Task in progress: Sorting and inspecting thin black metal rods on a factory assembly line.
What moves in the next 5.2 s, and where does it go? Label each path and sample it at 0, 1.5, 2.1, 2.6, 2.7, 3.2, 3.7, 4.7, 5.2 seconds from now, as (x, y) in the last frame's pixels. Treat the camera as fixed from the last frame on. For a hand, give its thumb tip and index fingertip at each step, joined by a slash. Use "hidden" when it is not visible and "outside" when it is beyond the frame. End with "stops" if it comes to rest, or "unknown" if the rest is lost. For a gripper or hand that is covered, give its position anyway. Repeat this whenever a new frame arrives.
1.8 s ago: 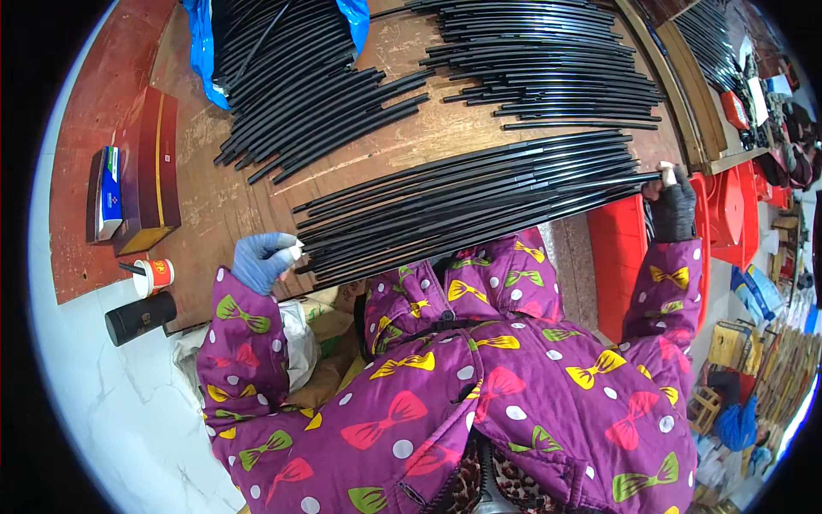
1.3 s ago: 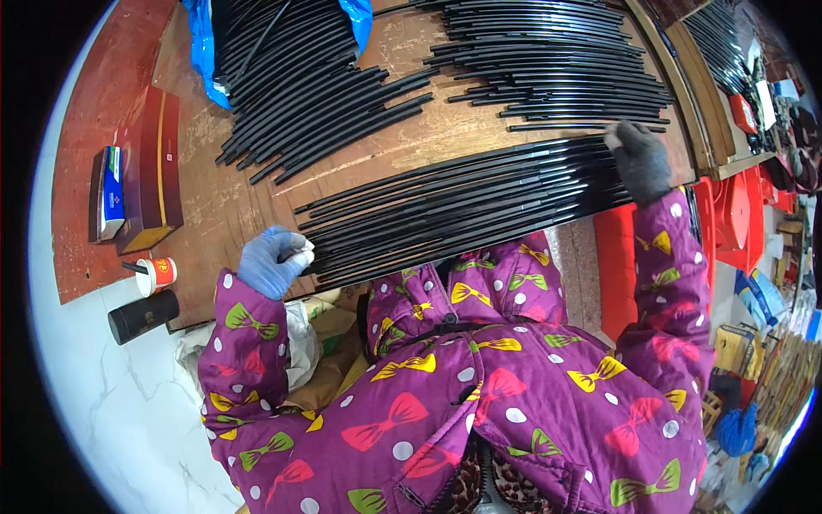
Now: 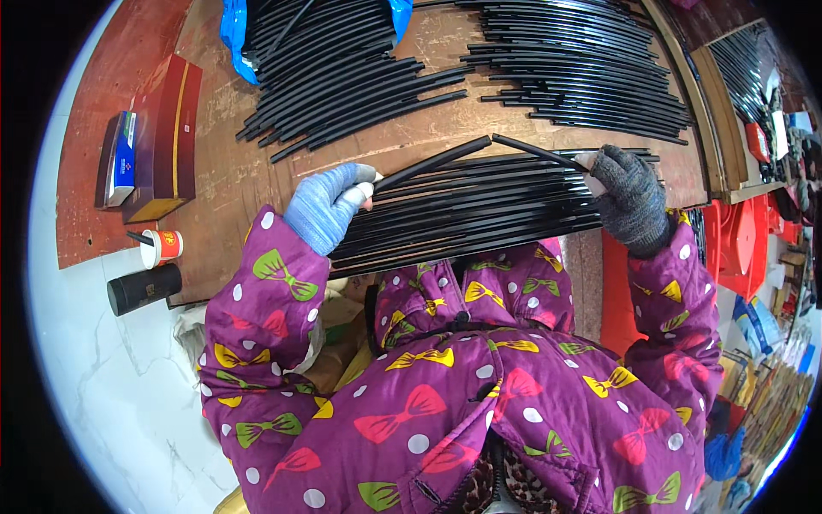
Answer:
matte black tube: (401, 176) (412, 199) (416, 200) (430, 208) (430, 206) (426, 231) (433, 220) (439, 221) (467, 208)
glossy black rod: (578, 166) (582, 186) (574, 173) (578, 194) (578, 192) (559, 229) (576, 205) (581, 205) (601, 196)
left hand: (367, 192)/(374, 178) (378, 216)/(375, 195) (376, 220)/(379, 203) (385, 226)/(384, 207) (384, 225)/(383, 205) (416, 239)/(416, 219) (356, 231)/(359, 220) (356, 232)/(356, 224) (334, 233)/(336, 238)
right hand: (595, 184)/(586, 157) (586, 194)/(578, 179) (636, 146)/(644, 118) (650, 182)/(644, 168) (651, 180)/(639, 169) (533, 222)/(519, 214) (626, 190)/(614, 190) (631, 189)/(619, 189) (625, 200)/(612, 196)

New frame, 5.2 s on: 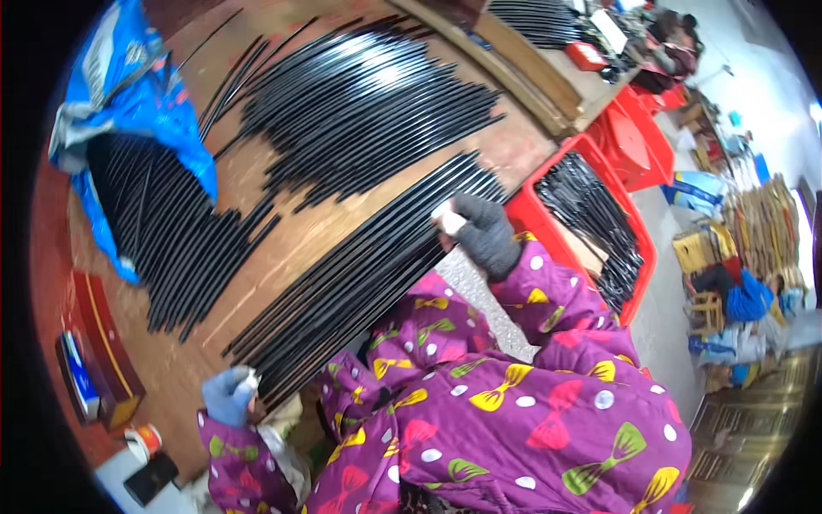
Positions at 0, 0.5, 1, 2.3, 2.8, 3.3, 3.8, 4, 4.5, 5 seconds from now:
glossy black rod: (428, 230) (447, 203) hidden hidden hidden hidden hidden hidden hidden hidden
matte black tube: hidden hidden hidden (266, 301) (278, 305) (288, 311) (288, 319) (300, 318) (302, 324) (303, 341)
glossy black rod: hidden hidden hidden (391, 215) (399, 214) (400, 214) (389, 215) (406, 219) (402, 231) (392, 283)
left hand: (250, 378)/(254, 381) (233, 390)/(234, 386) (234, 367)/(229, 361) (256, 327)/(245, 315) (258, 335)/(253, 321) (266, 341)/(262, 328) (262, 352)/(258, 339) (269, 356)/(265, 344) (273, 367)/(267, 353) (294, 361)/(287, 342)
right hand: (447, 220)/(438, 222) (494, 163)/(489, 169) (452, 158)/(455, 150) (402, 221)/(383, 207) (406, 221)/(387, 209) (403, 229)/(383, 218) (431, 158)/(427, 130) (489, 154)/(478, 149) (448, 191)/(436, 187) (372, 295)/(358, 294)

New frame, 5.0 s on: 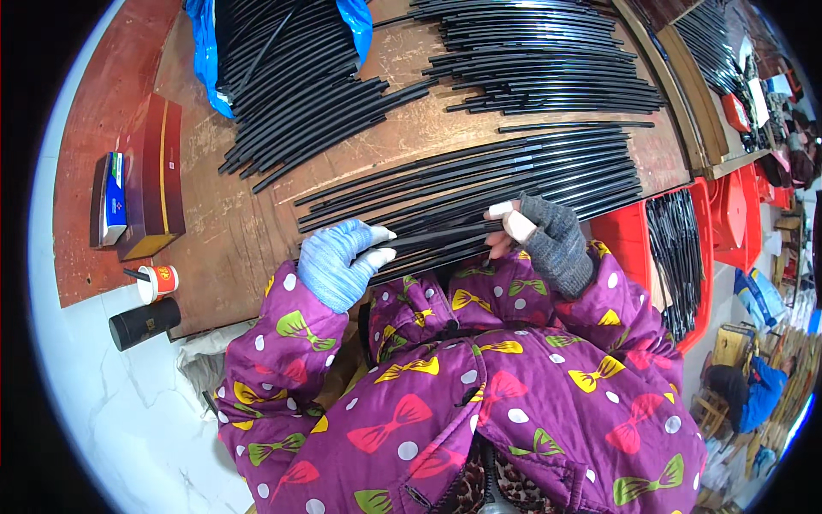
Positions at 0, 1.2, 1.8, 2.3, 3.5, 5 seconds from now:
matte black tube: (411, 240) (416, 228) (454, 207) (433, 201) hidden hidden
glossy black rod: (533, 222) (559, 196) (573, 180) (583, 170) hidden hidden
matte black tube: hidden hidden hidden hidden (313, 170) (386, 192)
glossy black rod: hidden hidden hidden hidden (585, 122) (556, 183)
left hand: (386, 256)/(389, 234) (327, 254)/(330, 245) (302, 248)/(302, 255) (279, 257)/(280, 254) (305, 181)/(305, 167) (367, 209)/(365, 188)
right hand: (510, 224)/(493, 217) (599, 188)/(588, 181) (594, 184)/(585, 178) (625, 161)/(618, 154) (560, 129)/(549, 113) (570, 198)/(564, 177)

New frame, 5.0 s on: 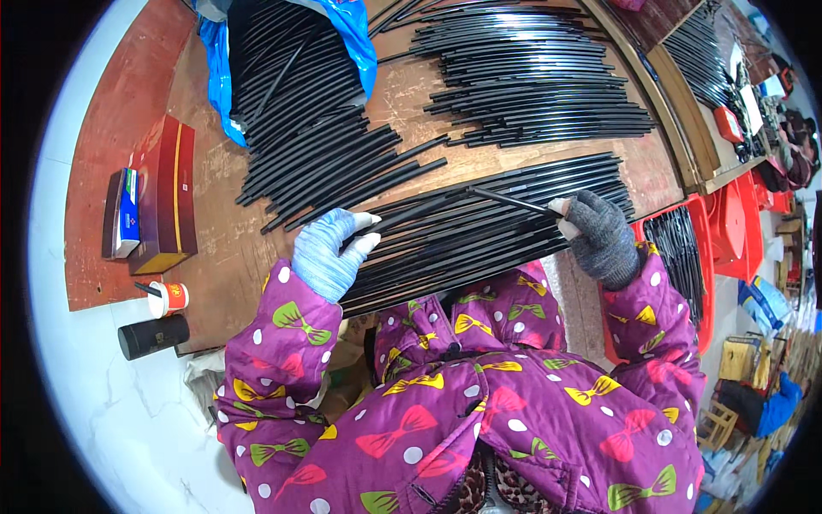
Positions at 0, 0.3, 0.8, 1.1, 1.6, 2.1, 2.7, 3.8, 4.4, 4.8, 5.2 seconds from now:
matte black tube: (392, 222) (402, 225) (424, 240) (452, 234) (431, 254) (438, 247) (430, 243) (433, 245) (442, 240) (428, 251) (439, 239)
glossy black rod: (550, 212) (556, 216) (564, 208) (590, 193) (547, 218) (559, 211) (558, 211) (562, 215) (567, 209) (552, 218) (583, 199)
left hand: (374, 238)/(372, 219) (378, 243)/(380, 224) (379, 262)/(379, 244) (356, 270)/(359, 255) (384, 274)/(392, 257) (343, 272)/(343, 260) (326, 265)/(327, 253) (330, 269)/(332, 260) (306, 270)/(311, 265) (310, 271)/(317, 266) (290, 285)/(295, 284)
right hand: (564, 226)/(558, 206) (566, 225)/(558, 207) (556, 200)/(556, 180) (616, 190)/(612, 179) (493, 245)/(489, 243) (561, 215)/(550, 222) (570, 209)/(555, 217) (571, 212)/(556, 218) (586, 208)/(576, 213) (564, 226)/(551, 226) (624, 187)/(615, 183)

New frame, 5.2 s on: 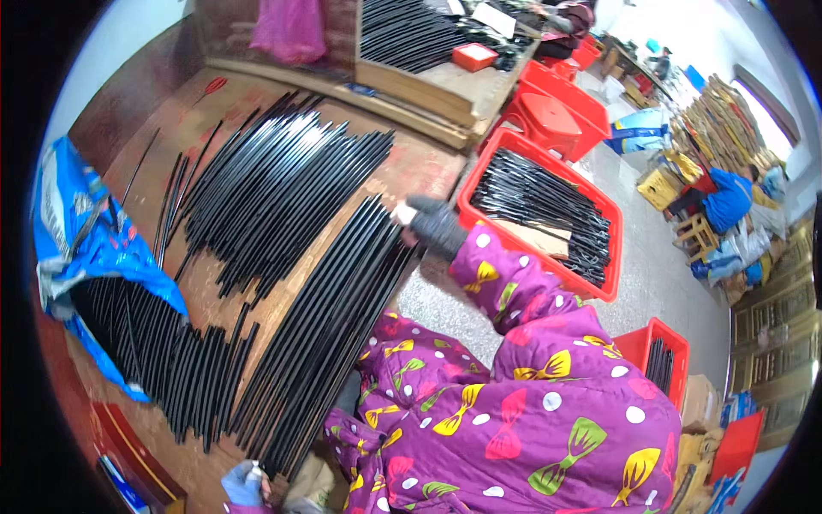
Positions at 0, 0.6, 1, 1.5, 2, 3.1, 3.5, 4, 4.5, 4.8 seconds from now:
matte black tube: hidden (244, 370) (244, 370) (243, 366) (253, 375) (298, 371) (300, 376) (304, 392) stops
glossy black rod: hidden hidden hidden (349, 205) (334, 272) (363, 243) (363, 259) (366, 293) stops
left hand: (253, 470)/(256, 466) (260, 461)/(257, 458) (238, 424)/(233, 419) (243, 390)/(230, 378) (245, 407)/(237, 398) (276, 434)/(266, 426) (270, 440)/(263, 429) (281, 439)/(276, 428) (276, 444)/(271, 434) (282, 446)/(277, 436)
right hand: (398, 213)/(392, 215) (414, 194)/(414, 181) (342, 213)/(340, 204) (351, 222)/(341, 212) (351, 275)/(329, 267) (384, 209)/(382, 199) (354, 255)/(362, 254) (322, 351)/(315, 333) (351, 307)/(346, 313) (351, 300)/(350, 310)

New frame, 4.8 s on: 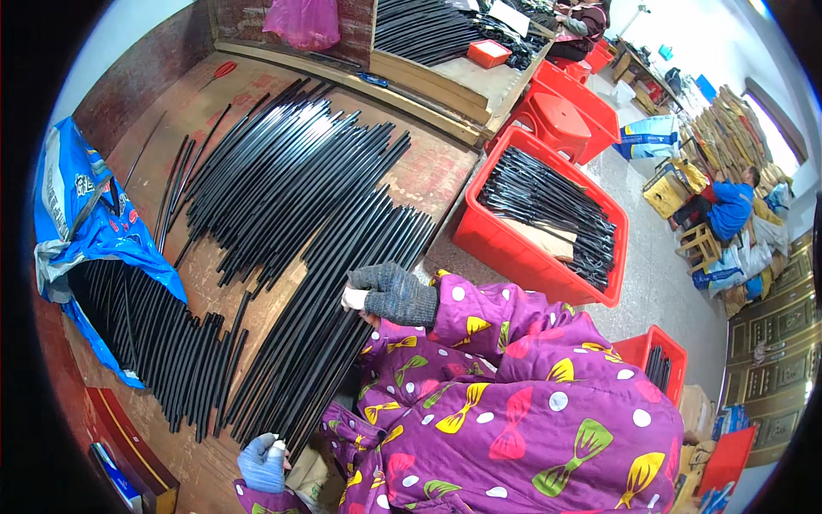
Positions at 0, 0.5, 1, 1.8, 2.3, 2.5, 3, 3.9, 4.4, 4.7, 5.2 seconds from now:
matte black tube: (306, 388) (305, 388) (308, 386) (305, 392) (315, 400) (316, 401) (308, 402) (307, 397) (304, 398) (298, 390) hidden
glossy black rod: (367, 288) (367, 288) (370, 282) (378, 292) (378, 295) (378, 295) (368, 301) (365, 288) (377, 278) (368, 267) hidden
left hand: (278, 445)/(274, 435) (274, 447)/(270, 438) (275, 447)/(272, 438) (280, 445)/(273, 436) (293, 442)/(290, 438) (294, 441)/(291, 438) (283, 446)/(271, 433) (272, 455)/(273, 444) (256, 464)/(258, 457) (258, 460)/(256, 454) (232, 399)/(219, 388)
right hand: (350, 298)/(349, 308) (353, 289)/(353, 298) (356, 281)/(359, 291) (373, 286)/(374, 288) (377, 272)/(380, 276) (378, 267)/(381, 273) (376, 271)/(375, 276) (405, 219)/(385, 239) (437, 195)/(427, 196) (420, 184)/(416, 187) (332, 217)/(330, 208)

